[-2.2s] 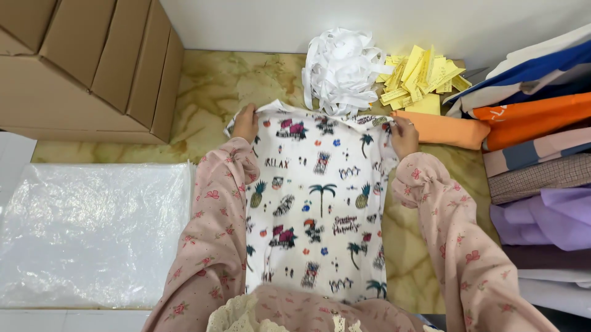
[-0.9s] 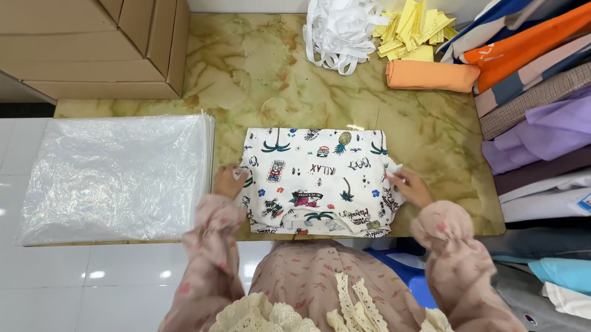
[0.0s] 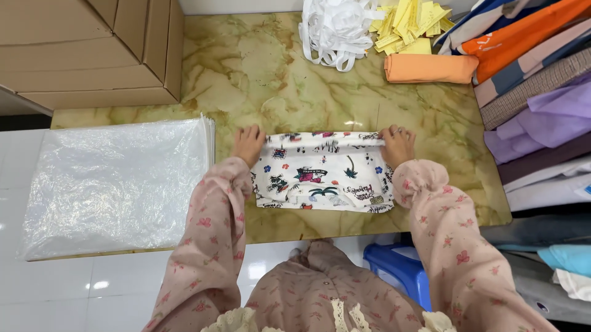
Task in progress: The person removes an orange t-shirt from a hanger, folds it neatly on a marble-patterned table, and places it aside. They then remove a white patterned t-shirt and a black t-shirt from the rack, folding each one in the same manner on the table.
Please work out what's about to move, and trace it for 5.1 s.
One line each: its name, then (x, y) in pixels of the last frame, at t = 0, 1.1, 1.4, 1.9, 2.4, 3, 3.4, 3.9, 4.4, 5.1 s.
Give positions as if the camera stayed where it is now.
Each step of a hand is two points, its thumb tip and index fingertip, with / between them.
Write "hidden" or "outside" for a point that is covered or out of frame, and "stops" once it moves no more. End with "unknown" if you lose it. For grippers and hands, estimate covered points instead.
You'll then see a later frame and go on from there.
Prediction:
white patterned t-shirt: (322, 172) (327, 178) (327, 174) (330, 182) (334, 189) (335, 156) (333, 159) (398, 119) (430, 87) (429, 78)
left hand: (261, 141)/(262, 139) (282, 159)/(282, 147) (278, 158)/(278, 144) (279, 181)/(272, 182) (274, 194)/(263, 177) (303, 166)/(288, 159) (337, 159)/(321, 153) (382, 108)/(382, 112) (421, 80)/(403, 78) (407, 81)/(394, 70)
right hand: (381, 146)/(381, 136) (376, 167)/(371, 154) (370, 167)/(371, 156) (377, 192)/(376, 187) (390, 197)/(401, 183) (363, 171)/(386, 160) (335, 175)/(348, 162) (447, 114)/(426, 118) (452, 88)/(468, 91) (428, 93)/(435, 75)

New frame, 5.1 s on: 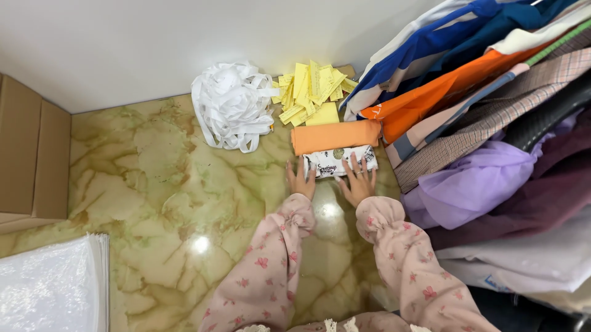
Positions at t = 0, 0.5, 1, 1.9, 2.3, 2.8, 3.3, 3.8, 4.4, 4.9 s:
white patterned t-shirt: (338, 161) (336, 176) stops
left hand: (315, 168)/(302, 155) (255, 210)/(264, 205) (249, 314)/(260, 309) outside outside outside outside outside outside outside
right hand: (338, 179)/(342, 159) (386, 242)/(399, 229) outside outside outside outside outside outside outside outside

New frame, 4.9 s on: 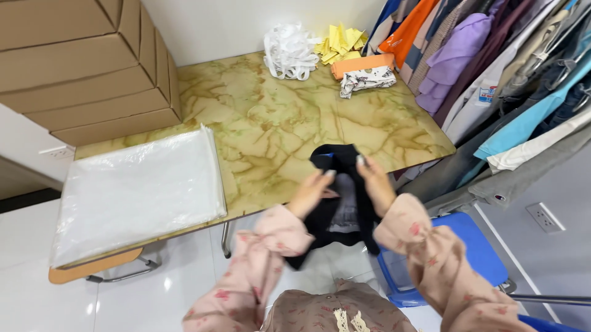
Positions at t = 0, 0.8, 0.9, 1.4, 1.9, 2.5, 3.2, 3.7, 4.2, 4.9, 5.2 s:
black t-shirt: (338, 203) (330, 223) (332, 220) (310, 200) (312, 187) (308, 201) (314, 192) (311, 191) (318, 184) (318, 185) (327, 185)
left hand: (334, 172)/(324, 170) (314, 192)/(310, 172) (307, 187)/(305, 185) (289, 162)/(291, 168) (323, 188)/(294, 159) (306, 171)/(303, 158) (312, 181)/(308, 160) (306, 174)/(312, 154) (303, 167)/(308, 145) (309, 156)/(310, 149) (329, 196)/(320, 156)
right hand: (353, 155)/(354, 150) (339, 191)/(329, 172) (341, 189)/(331, 169) (341, 169)/(343, 166) (328, 169)/(335, 158) (323, 169)/(322, 166) (333, 163)/(319, 140) (326, 177)/(314, 153) (324, 181)/(314, 138) (331, 185)/(318, 147) (344, 178)/(328, 155)

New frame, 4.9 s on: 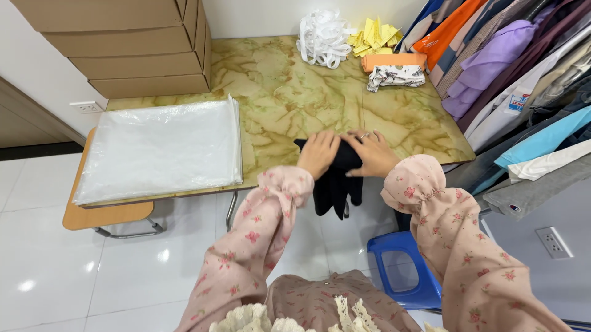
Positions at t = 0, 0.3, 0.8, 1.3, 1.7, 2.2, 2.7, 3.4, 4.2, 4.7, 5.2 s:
black t-shirt: (338, 175) (346, 178) (343, 177) (353, 172) (363, 167) (363, 163) (384, 154) (396, 140) (386, 123) (396, 119) (399, 120)
left hand: (334, 145)/(336, 138) (347, 188)/(344, 147) (332, 166)/(341, 144) (351, 182)/(343, 143) (349, 174)/(360, 143) (348, 166)/(363, 142) (369, 156)/(372, 128) (388, 138)/(377, 101) (388, 125)/(371, 131) (399, 108)/(374, 121) (387, 125)/(373, 116)
right hand: (351, 177)/(343, 138) (364, 173)/(352, 147) (362, 180)/(353, 137) (366, 158)/(354, 147) (375, 175)/(365, 143) (375, 180)/(370, 131) (394, 161)/(390, 123) (405, 142)/(399, 117) (398, 129)/(392, 105) (405, 132)/(397, 106) (416, 105)/(427, 114)

